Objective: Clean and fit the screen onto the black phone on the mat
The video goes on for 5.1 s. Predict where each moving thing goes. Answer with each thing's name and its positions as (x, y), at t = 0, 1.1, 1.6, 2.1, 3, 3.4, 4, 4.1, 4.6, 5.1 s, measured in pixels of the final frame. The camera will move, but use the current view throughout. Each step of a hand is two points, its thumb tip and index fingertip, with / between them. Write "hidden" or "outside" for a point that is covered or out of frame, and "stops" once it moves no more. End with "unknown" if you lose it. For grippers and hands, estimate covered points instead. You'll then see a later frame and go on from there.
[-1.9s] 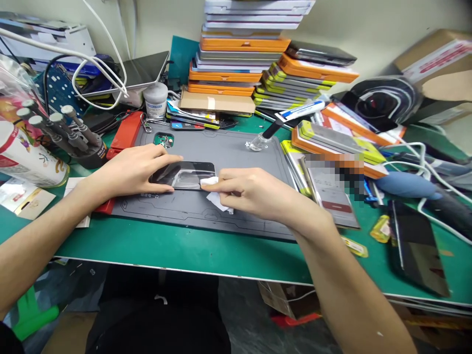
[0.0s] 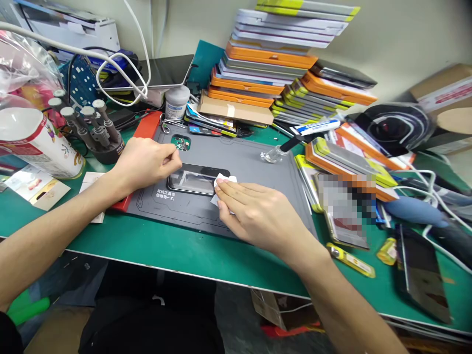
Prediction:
white cleaning wipe: (223, 188) (211, 182) (214, 185) (207, 175) (190, 173) (178, 176) (214, 196) (209, 194) (181, 175) (183, 189)
right hand: (221, 199)/(210, 190) (213, 191)/(193, 182) (217, 187)/(198, 184) (207, 188)/(193, 175) (184, 190)/(175, 170) (172, 202)/(162, 175) (213, 215)/(199, 191) (207, 217)/(193, 190) (175, 193)/(161, 178) (171, 210)/(162, 184)

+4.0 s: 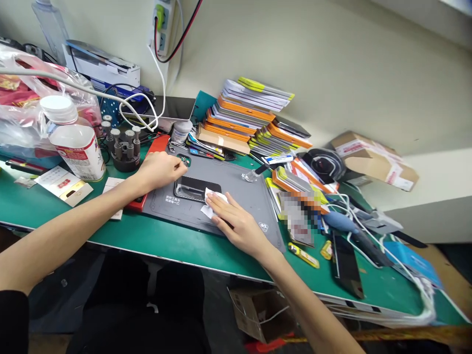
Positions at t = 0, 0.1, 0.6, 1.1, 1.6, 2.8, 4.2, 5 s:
black phone: (198, 191) (198, 191) (198, 191) (198, 191) (198, 191) (206, 187) (218, 184) (221, 193)
white cleaning wipe: (213, 203) (210, 201) (188, 185) (189, 195) (189, 179) (229, 208) (232, 205) (233, 198)
left hand: (180, 165)/(174, 175) (180, 165)/(174, 175) (178, 164)/(174, 173) (179, 164)/(174, 173) (179, 162)/(172, 171) (194, 185)/(192, 178) (195, 185)/(192, 175) (191, 198)/(198, 188)
right hand: (212, 218)/(202, 198) (207, 219)/(197, 197) (183, 198)/(170, 186) (180, 212)/(172, 190) (177, 192)/(171, 177) (225, 183)/(221, 189) (230, 188)/(219, 183) (235, 200)/(229, 203)

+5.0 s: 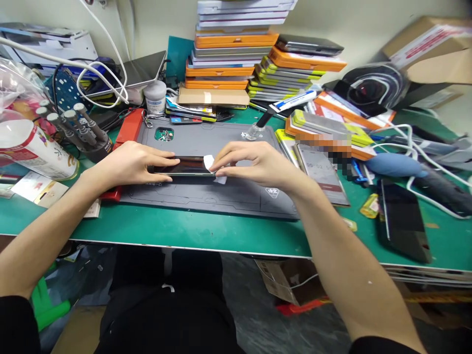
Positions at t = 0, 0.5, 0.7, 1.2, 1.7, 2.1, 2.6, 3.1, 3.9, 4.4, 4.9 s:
white cleaning wipe: (214, 169) (188, 166) (204, 167) (201, 164) (155, 157) (155, 163) (160, 160) (182, 166) (217, 161) (216, 161) (219, 166)
left hand: (170, 180)/(180, 166) (172, 185)/(180, 156) (173, 186)/(182, 150) (174, 186)/(182, 142) (143, 121)/(154, 136) (148, 134)/(149, 147) (151, 138)/(146, 153) (153, 138)/(146, 151) (152, 134)/(146, 145) (154, 137)/(148, 149) (158, 141)/(153, 154)
right hand: (214, 171)/(212, 176) (201, 181)/(184, 179) (206, 173)/(191, 175) (204, 167)/(192, 161) (156, 176)/(150, 160) (159, 186)/(150, 169) (164, 181)/(155, 170) (180, 162)/(176, 166) (206, 157)/(203, 155) (203, 155)/(200, 152) (206, 163)/(199, 155)

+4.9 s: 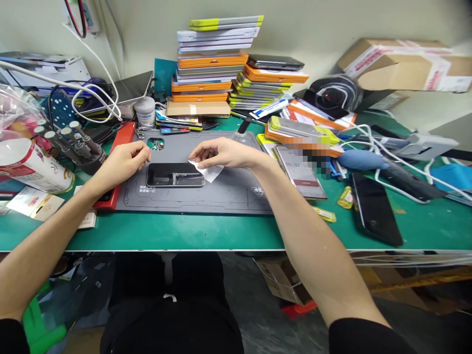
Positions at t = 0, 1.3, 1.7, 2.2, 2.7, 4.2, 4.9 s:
left hand: (150, 151)/(146, 163) (150, 152)/(148, 165) (151, 149)/(149, 157) (255, 245)/(286, 244) (250, 302)/(229, 281) (167, 188)/(174, 159) (171, 182)/(171, 158)
right hand: (196, 169)/(190, 162) (198, 178)/(186, 162) (195, 168)/(186, 157) (192, 168)/(183, 158) (189, 170)/(181, 161) (193, 162)/(189, 159) (195, 159)/(197, 163)

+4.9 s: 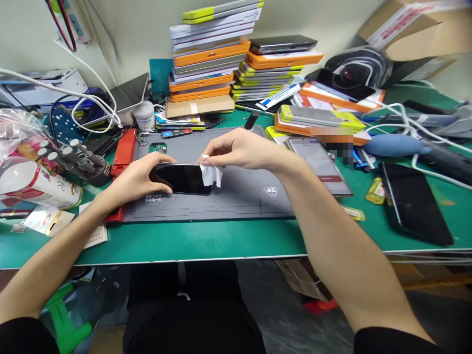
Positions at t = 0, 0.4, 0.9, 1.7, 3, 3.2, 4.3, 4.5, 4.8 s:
white cleaning wipe: (211, 174) (211, 175) (197, 174) (212, 173) (221, 182) (221, 184) (220, 178) (222, 182) (219, 187)
left hand: (176, 190)/(174, 164) (176, 191)/(172, 169) (176, 194)/(174, 153) (175, 191)/(175, 164) (175, 195)/(175, 167) (175, 194)/(176, 165) (178, 194)/(177, 168) stops
right hand: (199, 166)/(202, 168) (199, 166)/(204, 169) (184, 167)/(192, 172) (201, 166)/(208, 167) (209, 184)/(194, 168) (208, 188)/(190, 168) (205, 176)/(199, 163) (206, 185)/(196, 166) (203, 192)/(193, 170)

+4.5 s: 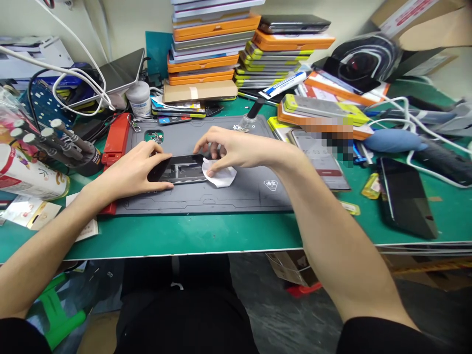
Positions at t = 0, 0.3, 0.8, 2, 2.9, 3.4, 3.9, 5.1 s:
white cleaning wipe: (220, 174) (217, 179) (204, 183) (153, 177) (198, 169) (170, 164) (175, 173) (196, 160)
left hand: (173, 186)/(174, 158) (172, 189)/(175, 158) (156, 152)/(164, 151) (105, 106)/(143, 123) (121, 107)/(147, 135) (124, 106)/(149, 136) (131, 110)/(149, 136) (160, 162)/(162, 157)
right hand: (203, 176)/(193, 157) (200, 184)/(190, 160) (186, 183)/(180, 162) (149, 158)/(147, 139) (190, 197)/(189, 167) (147, 198)/(160, 160) (161, 207)/(164, 175) (203, 157)/(199, 169)

